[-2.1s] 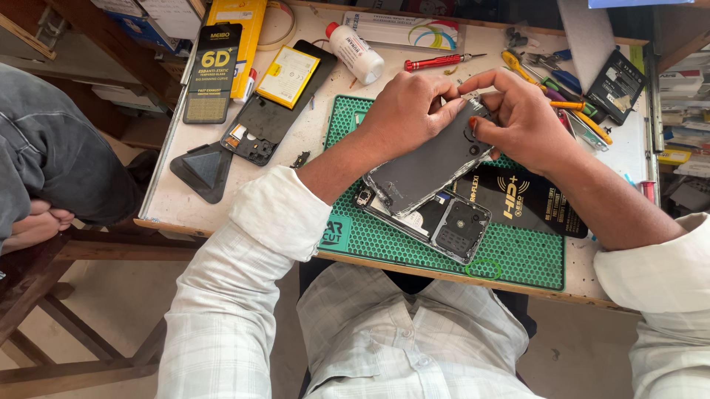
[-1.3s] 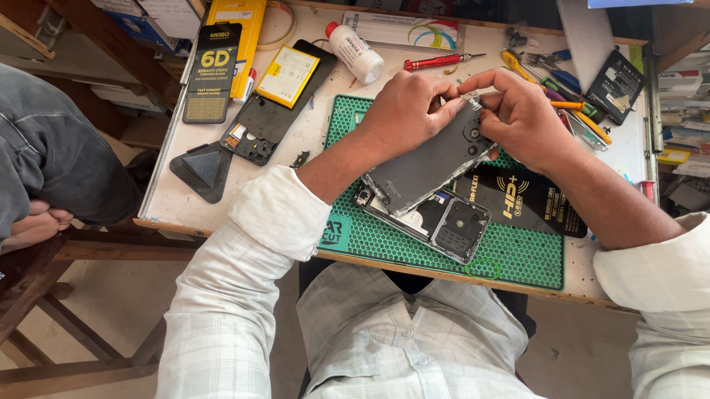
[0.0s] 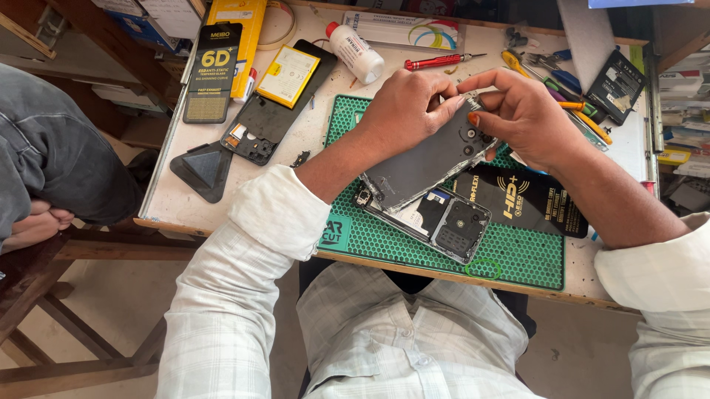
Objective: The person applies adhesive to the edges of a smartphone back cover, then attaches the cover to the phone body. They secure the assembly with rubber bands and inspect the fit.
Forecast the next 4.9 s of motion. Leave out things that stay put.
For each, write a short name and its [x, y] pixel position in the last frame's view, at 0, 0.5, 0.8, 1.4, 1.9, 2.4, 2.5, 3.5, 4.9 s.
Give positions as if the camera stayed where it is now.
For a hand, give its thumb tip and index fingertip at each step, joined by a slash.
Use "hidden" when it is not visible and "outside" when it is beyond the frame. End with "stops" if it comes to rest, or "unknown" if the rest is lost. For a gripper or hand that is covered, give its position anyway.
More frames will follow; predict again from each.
right hand: [472, 116]/[463, 89] [472, 120]/[464, 91] [470, 119]/[462, 92] [465, 125]/[464, 92] [464, 130]/[464, 90] [472, 125]/[466, 92] stops

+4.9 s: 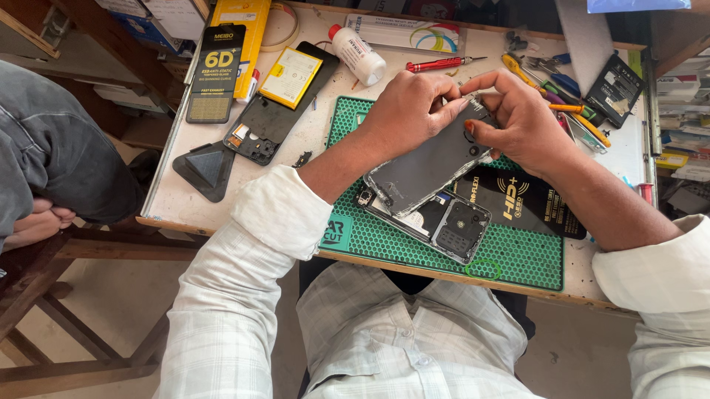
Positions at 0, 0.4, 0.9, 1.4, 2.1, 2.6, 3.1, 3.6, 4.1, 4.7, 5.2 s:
left hand: [464, 106]/[457, 103] [464, 105]/[457, 102] [465, 105]/[458, 102] [465, 108]/[458, 103] [463, 100]/[457, 99] [470, 121]/[459, 116] [460, 110]/[469, 115] [460, 121]/[471, 118] [455, 109]/[466, 110] [455, 110]/[467, 111] [453, 117]/[465, 116]
right hand: [468, 128]/[466, 91] [466, 126]/[464, 90] [470, 129]/[468, 91] [471, 129]/[466, 92] [483, 110]/[470, 82] [474, 117]/[472, 106] [465, 119]/[467, 106] [470, 119]/[481, 113] [500, 106]/[514, 100] [489, 98]/[498, 98] [473, 122]/[470, 107]

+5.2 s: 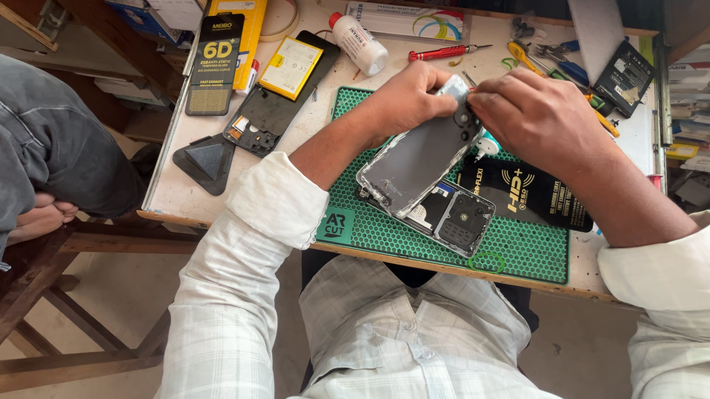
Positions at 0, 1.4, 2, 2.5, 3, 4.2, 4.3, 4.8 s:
grey smartphone back cover: [422, 150] [461, 64] [411, 64] [418, 129] [471, 49] [451, 87] [451, 86] [432, 103]
teal and white adhesive tube: [487, 143] [487, 143] [487, 143] [514, 109] [563, 37] [556, 45] [550, 48] [546, 55]
left hand: [457, 108]/[469, 107] [425, 22]/[429, 26] [396, 2]/[384, 17] [445, 92]/[443, 73] outside/[413, 2] [418, 54]/[462, 13] [421, 65]/outside [413, 33]/[479, 32]
right hand: [477, 113]/[474, 97] [503, 69]/[535, 22] [501, 153]/[488, 94] [512, 123]/[513, 96] [561, 44]/[555, 59] [537, 57]/[543, 25] [530, 53]/[556, 18] [565, 55]/[546, 48]

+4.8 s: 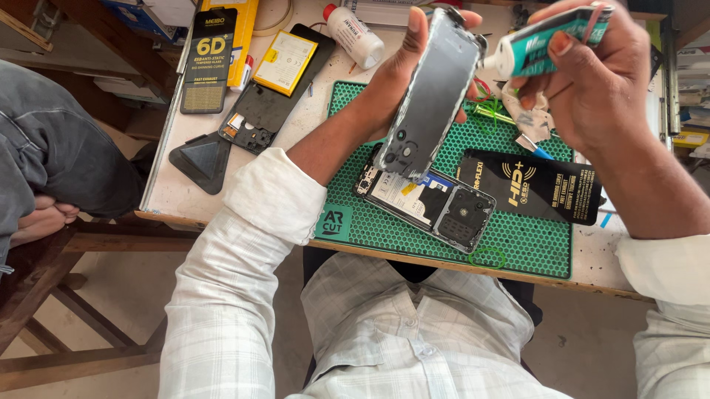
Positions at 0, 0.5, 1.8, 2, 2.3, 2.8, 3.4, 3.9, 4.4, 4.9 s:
teal and white adhesive tube: [544, 44] [490, 84] [502, 95] [502, 74] [494, 72] [486, 99] [438, 155] [434, 158] [435, 160] [458, 150]
left hand: [409, 23]/[479, 21] [413, 13]/[471, 37] [424, 26]/[473, 47] [428, 24]/[467, 66] [426, 24]/[464, 70] [426, 19]/[470, 50] [430, 29]/[479, 50] [430, 29]/[479, 50] [431, 29]/[480, 50] [423, 15]/[477, 53]
right hand: [567, 43]/[548, 35] [535, 80]/[499, 51] [509, 101]/[493, 67] [515, 97]/[491, 56] [518, 112]/[492, 39] [489, 98]/[476, 79] [449, 158]/[446, 139] [440, 168]/[440, 141] [449, 160]/[444, 143] [455, 156]/[466, 130]

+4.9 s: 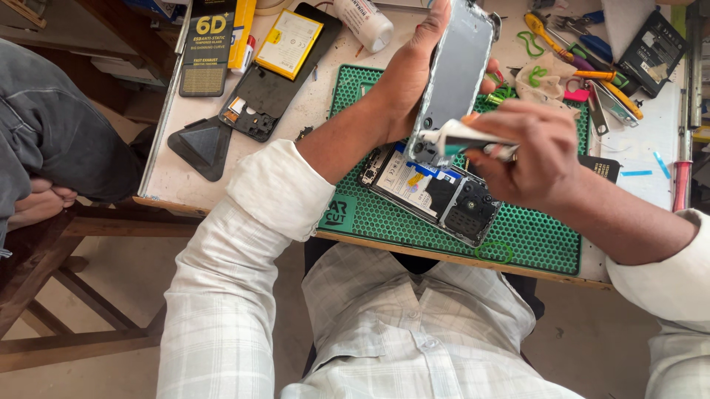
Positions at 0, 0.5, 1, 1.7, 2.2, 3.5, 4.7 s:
grey smartphone back cover: [454, 82] [454, 86] [453, 87] [456, 86] [458, 87] [460, 99] [461, 106]
teal and white adhesive tube: [468, 141] [451, 158] [443, 166] [449, 158] [450, 158] [474, 124] [513, 81]
left hand: outside/[490, 38] [439, 8]/[493, 25] [434, 7]/[493, 24] [440, 11]/[494, 27] [443, 13]/[496, 30] [455, 17]/[513, 34] [453, 10]/[514, 63]
right hand: [463, 147]/[476, 120] [451, 163]/[458, 140] [443, 173]/[452, 150] [450, 164]/[461, 141] [450, 163]/[462, 144] [469, 127]/[485, 102] [510, 86]/[529, 67]

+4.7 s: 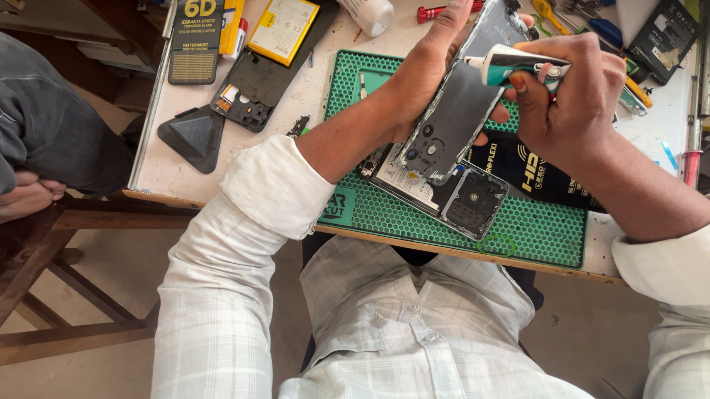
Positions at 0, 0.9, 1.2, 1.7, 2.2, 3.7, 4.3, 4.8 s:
grey smartphone back cover: [464, 94] [463, 97] [465, 98] [469, 97] [470, 96] [481, 34] [482, 23] [484, 34]
teal and white adhesive tube: [518, 68] [541, 49] [549, 39] [565, 26] [579, 17] [560, 11] outside outside
left hand: outside/[519, 48] outside/[518, 50] outside/[518, 69] [476, 4]/[521, 66] [477, 5]/[527, 61] [460, 12]/outside [487, 31]/outside [510, 100]/outside
right hand: [515, 74]/[535, 52] [546, 62]/[554, 40] [553, 50]/[562, 28] [568, 42]/[587, 2] [580, 38]/outside [595, 8]/[564, 29] outside outside

